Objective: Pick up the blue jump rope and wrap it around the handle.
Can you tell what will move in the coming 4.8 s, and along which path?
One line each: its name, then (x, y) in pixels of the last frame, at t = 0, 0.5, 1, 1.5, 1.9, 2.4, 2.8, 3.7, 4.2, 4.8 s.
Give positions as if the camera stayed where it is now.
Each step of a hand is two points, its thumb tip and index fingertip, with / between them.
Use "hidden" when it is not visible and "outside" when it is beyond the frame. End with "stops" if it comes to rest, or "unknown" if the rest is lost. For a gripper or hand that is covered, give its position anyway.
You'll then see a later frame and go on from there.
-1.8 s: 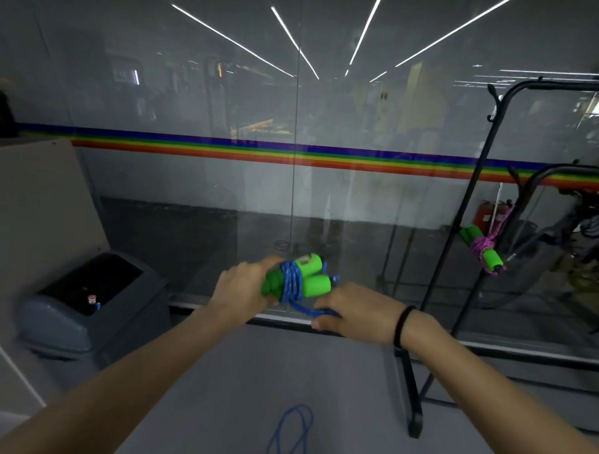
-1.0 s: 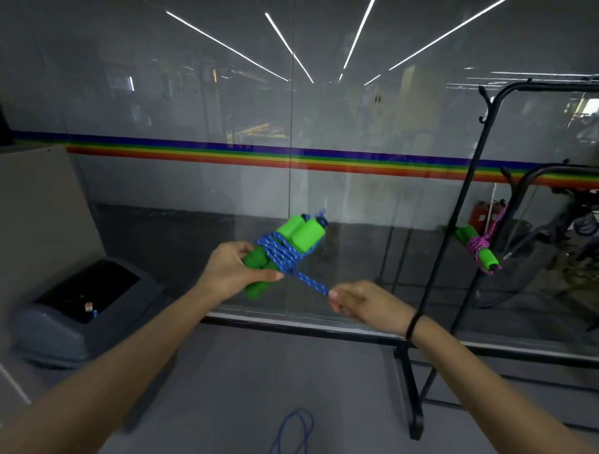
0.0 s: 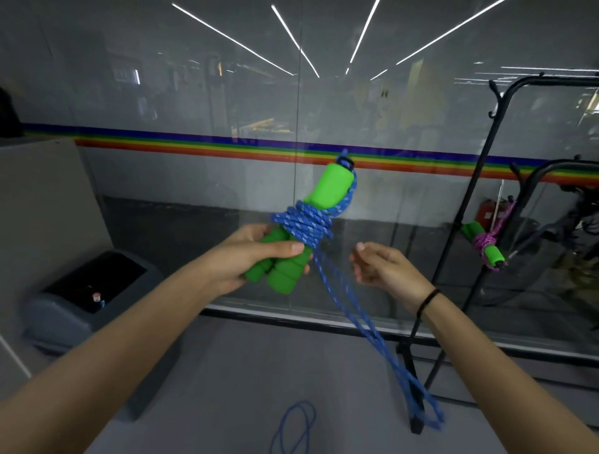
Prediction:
blue jump rope with green handles: (303, 226) (318, 247) (289, 252) (313, 315) (342, 298) (313, 252) (320, 249) (311, 256) (315, 263) (314, 277)
left hand: (301, 256)/(308, 246) (317, 272)/(319, 277) (280, 273)/(282, 284) (292, 329)/(289, 305) (320, 331)/(330, 303) (316, 268)/(321, 277) (322, 260)/(336, 282) (316, 270)/(325, 287) (315, 271)/(322, 292) (316, 285)/(318, 308)
right hand: (356, 246)/(352, 262) (337, 232)/(309, 227) (324, 277)/(315, 298) (320, 299)/(323, 298) (336, 301)/(327, 275) (334, 263)/(338, 260) (344, 249)/(355, 235) (324, 270)/(326, 266) (325, 272)/(335, 264) (336, 264)/(332, 252)

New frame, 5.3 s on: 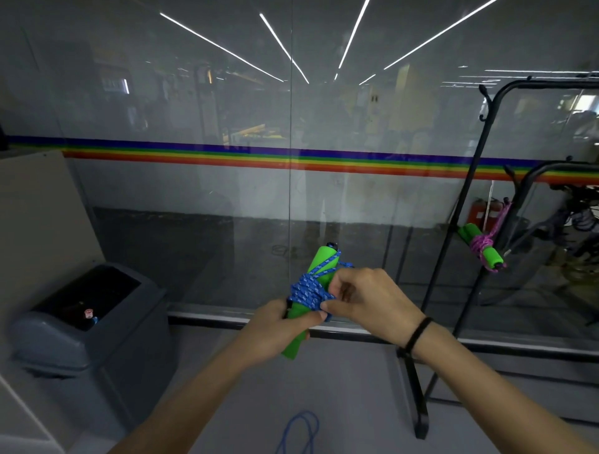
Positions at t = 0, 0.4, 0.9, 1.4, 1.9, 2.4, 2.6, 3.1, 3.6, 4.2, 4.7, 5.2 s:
blue jump rope with green handles: (310, 294) (311, 304) (311, 295) (306, 298) (299, 307) (270, 332) (253, 320) (247, 317) (286, 343) (397, 291) (464, 210) (485, 195)
left hand: (326, 311)/(317, 322) (328, 321)/(321, 335) (326, 308)/(323, 328) (323, 315)/(310, 334) (307, 340)/(317, 328) (295, 365)/(298, 360) (272, 351)/(275, 341) (269, 350)/(282, 331) (314, 328)/(297, 303) (402, 263)/(404, 261) (478, 183)/(480, 185) (499, 174)/(505, 172)
right hand: (319, 304)/(333, 301) (317, 311)/(336, 307) (325, 286)/(335, 288) (315, 305)/(323, 311) (337, 275)/(336, 284) (291, 331)/(316, 343) (301, 303)/(317, 319) (280, 293)/(290, 296) (300, 278)/(307, 284) (406, 247)/(412, 250) (489, 184)/(494, 181) (518, 162)/(515, 164)

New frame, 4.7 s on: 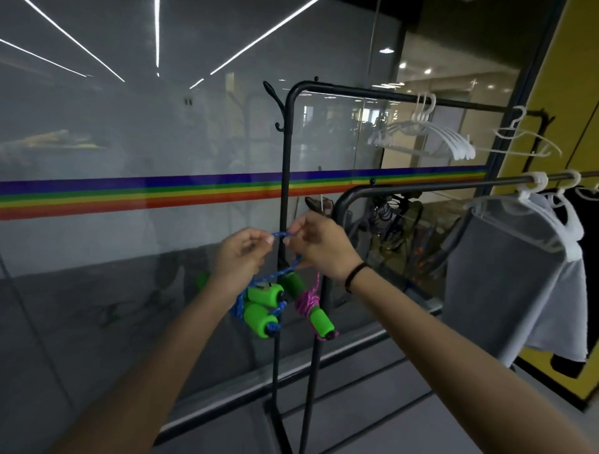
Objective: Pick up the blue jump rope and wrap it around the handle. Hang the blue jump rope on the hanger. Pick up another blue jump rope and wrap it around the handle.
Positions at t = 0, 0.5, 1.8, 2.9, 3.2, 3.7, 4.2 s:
blue jump rope with green handles: (253, 301) (293, 252) (303, 274) stops
left hand: (272, 237)/(275, 243) (305, 207)/(310, 205) outside outside outside outside outside
right hand: (287, 239)/(292, 235) (321, 193)/(319, 195) outside outside outside outside outside

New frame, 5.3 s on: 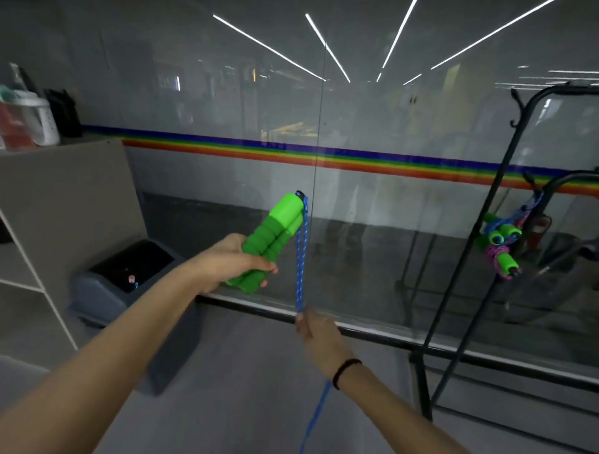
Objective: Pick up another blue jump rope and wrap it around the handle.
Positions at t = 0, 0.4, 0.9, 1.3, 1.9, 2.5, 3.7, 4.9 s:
blue jump rope with green handles: (273, 239) (298, 313) (285, 226) (293, 285) (302, 240) (310, 299) (311, 241) (302, 235)
left hand: (274, 269)/(277, 263) (246, 302)/(248, 301) (243, 248)/(248, 232) (236, 281)/(254, 270) (269, 261)/(275, 240) (265, 295)/(273, 283) (279, 263)/(281, 253) (270, 252)/(275, 248)
right hand: (295, 312)/(295, 330) (273, 257)/(277, 266) (251, 254)/(261, 263) (259, 232)/(268, 236) (281, 262)/(290, 263) (281, 271)/(291, 258) (285, 242)/(279, 255) (290, 243)/(288, 264)

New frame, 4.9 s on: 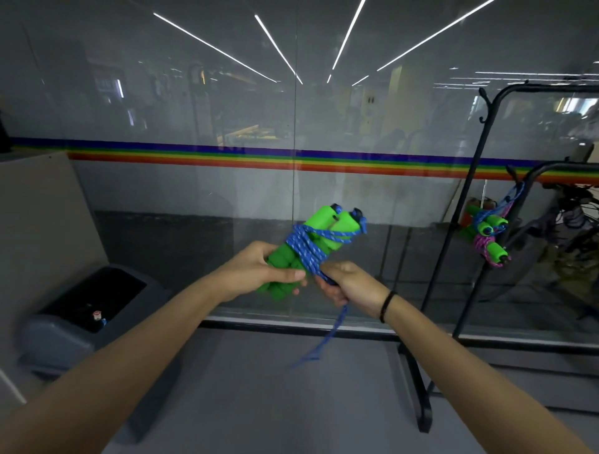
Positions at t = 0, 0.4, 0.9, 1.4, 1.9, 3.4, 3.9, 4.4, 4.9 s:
blue jump rope with green handles: (308, 248) (296, 263) (329, 274) (303, 259) (334, 324) (301, 248) (304, 261) (307, 262) (300, 262)
left hand: (305, 279)/(307, 273) (283, 289)/(277, 274) (314, 309)/(314, 295) (296, 285)/(282, 277) (310, 340)/(309, 320) (301, 252)/(316, 271) (300, 262)/(319, 282) (310, 266)/(306, 280) (304, 268)/(290, 272)
right hand: (317, 263)/(321, 289) (306, 280)/(318, 285) (339, 254)/(340, 261) (313, 289)/(318, 301) (314, 269)/(311, 274) (316, 252)/(308, 245) (313, 266)/(313, 260) (319, 270)/(322, 265) (311, 275)/(317, 272)

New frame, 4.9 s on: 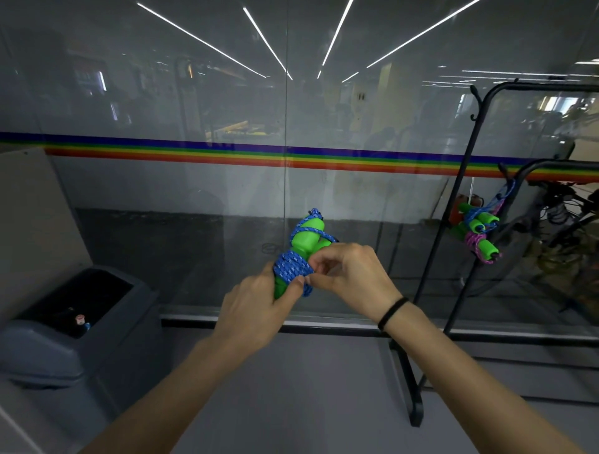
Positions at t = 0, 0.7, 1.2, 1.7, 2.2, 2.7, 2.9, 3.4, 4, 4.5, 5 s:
blue jump rope with green handles: (296, 265) (295, 274) (296, 273) (295, 265) (291, 266) (297, 276) (296, 277) (302, 288) (284, 281) (254, 292) (309, 304)
left hand: (300, 271)/(285, 275) (300, 282)/(285, 285) (300, 279)/(287, 293) (299, 273)/(289, 291) (299, 266)/(294, 284) (304, 283)/(288, 299) (304, 286)/(292, 294) (314, 294)/(309, 312) (298, 312)/(300, 300) (275, 309)/(268, 303) (318, 299)/(311, 289)
right hand: (307, 278)/(314, 275) (305, 287)/(311, 286) (311, 276)/(320, 283) (312, 259)/(317, 263) (305, 265)/(300, 263) (305, 286)/(313, 287) (314, 282)/(310, 283) (321, 282)/(323, 280) (294, 268)/(311, 273) (286, 287)/(295, 294) (309, 257)/(314, 266)

